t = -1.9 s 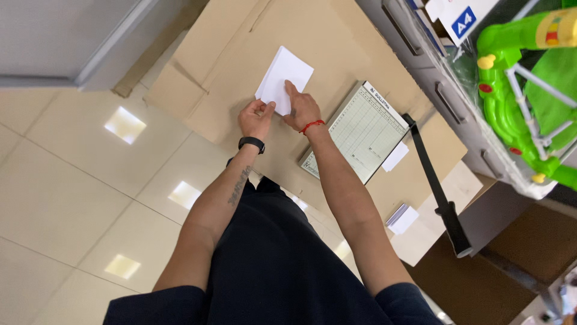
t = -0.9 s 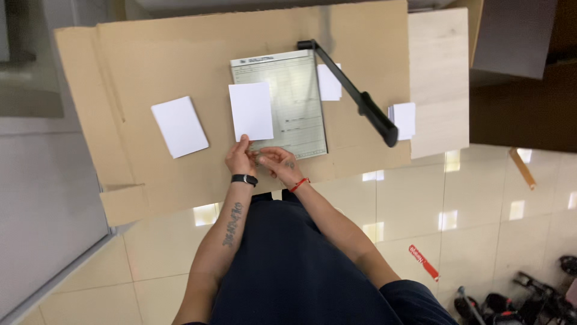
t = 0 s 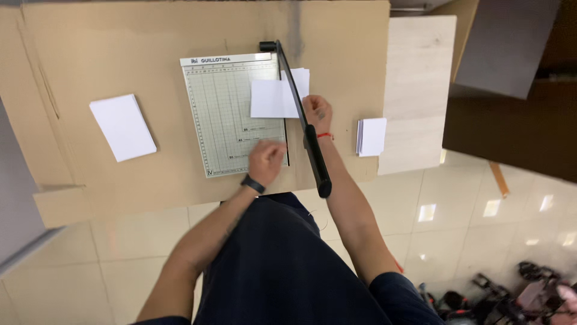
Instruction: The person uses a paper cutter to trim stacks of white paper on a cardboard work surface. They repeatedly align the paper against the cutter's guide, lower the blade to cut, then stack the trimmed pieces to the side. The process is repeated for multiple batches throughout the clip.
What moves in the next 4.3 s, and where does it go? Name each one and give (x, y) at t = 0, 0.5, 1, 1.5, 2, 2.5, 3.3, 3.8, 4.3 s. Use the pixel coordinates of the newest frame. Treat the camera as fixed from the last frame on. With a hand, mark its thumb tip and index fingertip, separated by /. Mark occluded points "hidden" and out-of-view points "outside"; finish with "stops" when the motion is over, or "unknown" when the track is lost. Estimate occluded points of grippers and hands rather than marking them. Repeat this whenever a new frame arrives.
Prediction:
black paper cutter blade arm: (303, 121) (303, 121) (303, 121) (303, 121) (304, 118) (290, 121) (319, 109) (315, 117) (315, 117)
white paper sheet: (278, 98) (291, 86) (291, 86) (289, 87) (284, 86) (288, 84) stops
left hand: (286, 147)/(288, 148) (279, 98)/(281, 83) (280, 99)/(282, 82) (280, 100)/(282, 83) (279, 101)/(280, 83) (282, 100)/(284, 81) (282, 100)/(284, 82) (293, 111)/(297, 90) (297, 102)/(283, 78)
right hand: (304, 98)/(302, 100) (315, 83)/(313, 85) (315, 82)/(313, 85) (322, 82)/(321, 84) (307, 177)/(312, 139) (286, 186)/(292, 187) (295, 176)/(293, 156) (300, 97)/(299, 97) (332, 112)/(341, 95)

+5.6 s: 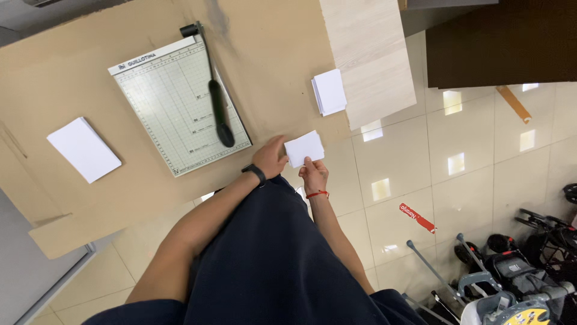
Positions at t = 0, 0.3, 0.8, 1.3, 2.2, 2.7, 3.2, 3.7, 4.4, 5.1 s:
small bunch of white paper cards: (304, 149) (261, 140) (208, 136) (210, 143) (331, 84) (322, 88) stops
left hand: (290, 155)/(288, 134) (252, 147)/(251, 151) (197, 138)/(201, 129) (202, 139)/(206, 135) (231, 131)/(229, 134) (239, 137)/(231, 142) (166, 187)/(159, 178) (126, 207)/(124, 201) (128, 205)/(128, 200) (127, 209)/(128, 205)
right hand: (303, 156)/(304, 159) (266, 145)/(267, 140) (214, 139)/(213, 127) (222, 139)/(221, 136) (339, 101)/(336, 111) (283, 148)/(283, 155) (136, 179)/(145, 174) (107, 172)/(83, 162) (92, 170)/(70, 157) (92, 167)/(69, 156)

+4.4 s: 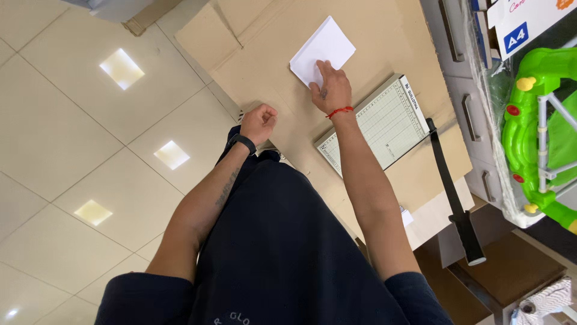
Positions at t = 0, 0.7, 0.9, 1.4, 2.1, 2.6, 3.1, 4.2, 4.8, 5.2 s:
black paper cutter blade arm: (453, 194) (453, 194) (453, 194) (453, 194) (453, 194) (453, 194) (453, 194) (453, 194) (453, 194) (423, 196)
white paper sheet: (324, 52) (323, 52) (324, 52) (323, 53) (320, 59) (333, 97) (366, 164) (399, 158) (404, 158) (404, 159)
left hand: (275, 117)/(277, 113) (271, 118)/(274, 117) (270, 119)/(274, 118) (270, 119)/(273, 118) (300, 76)/(296, 75) (310, 100)/(308, 102) (365, 145)/(364, 142) (400, 166)/(407, 155) stops
right hand: (310, 84)/(318, 60) (314, 84)/(319, 59) (307, 82)/(318, 60) (305, 86)/(317, 62) (306, 94)/(318, 65) (343, 121)/(339, 119) (370, 179)/(368, 182) (397, 173)/(394, 176) (492, 277)/(482, 243) (401, 240)/(412, 231)

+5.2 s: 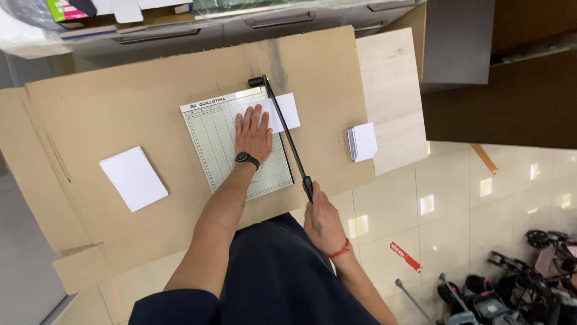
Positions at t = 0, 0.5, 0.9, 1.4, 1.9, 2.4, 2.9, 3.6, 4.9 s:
black paper cutter blade arm: (290, 141) (289, 139) (283, 147) (303, 129) stops
white paper sheet: (273, 115) (274, 114) (273, 119) (274, 118) (278, 117) (286, 112) stops
white paper sheet: (133, 179) (133, 179) (133, 179) (133, 179) (133, 179) (133, 179) (133, 179) (133, 179) (122, 181)
left hand: (272, 128)/(267, 112) (272, 128)/(267, 113) (273, 128)/(268, 113) (274, 131)/(271, 113) (279, 133)/(273, 112) (277, 135)/(268, 113) (236, 179)/(233, 169) (167, 237)/(169, 231) (166, 237)/(169, 234)
right hand: (308, 204)/(312, 182) (305, 199)/(310, 185) (294, 203)/(297, 202) (327, 206)/(309, 182) (282, 127)/(283, 129) (306, 142)/(306, 147) (242, 194)/(241, 189) (150, 205)/(145, 194) (142, 205)/(122, 189)

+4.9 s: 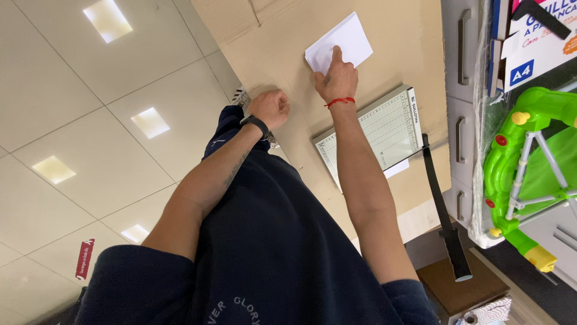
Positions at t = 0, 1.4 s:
left hand: (286, 105)/(286, 104) (314, 66)/(312, 65)
right hand: (320, 73)/(336, 50) (318, 84)/(333, 63)

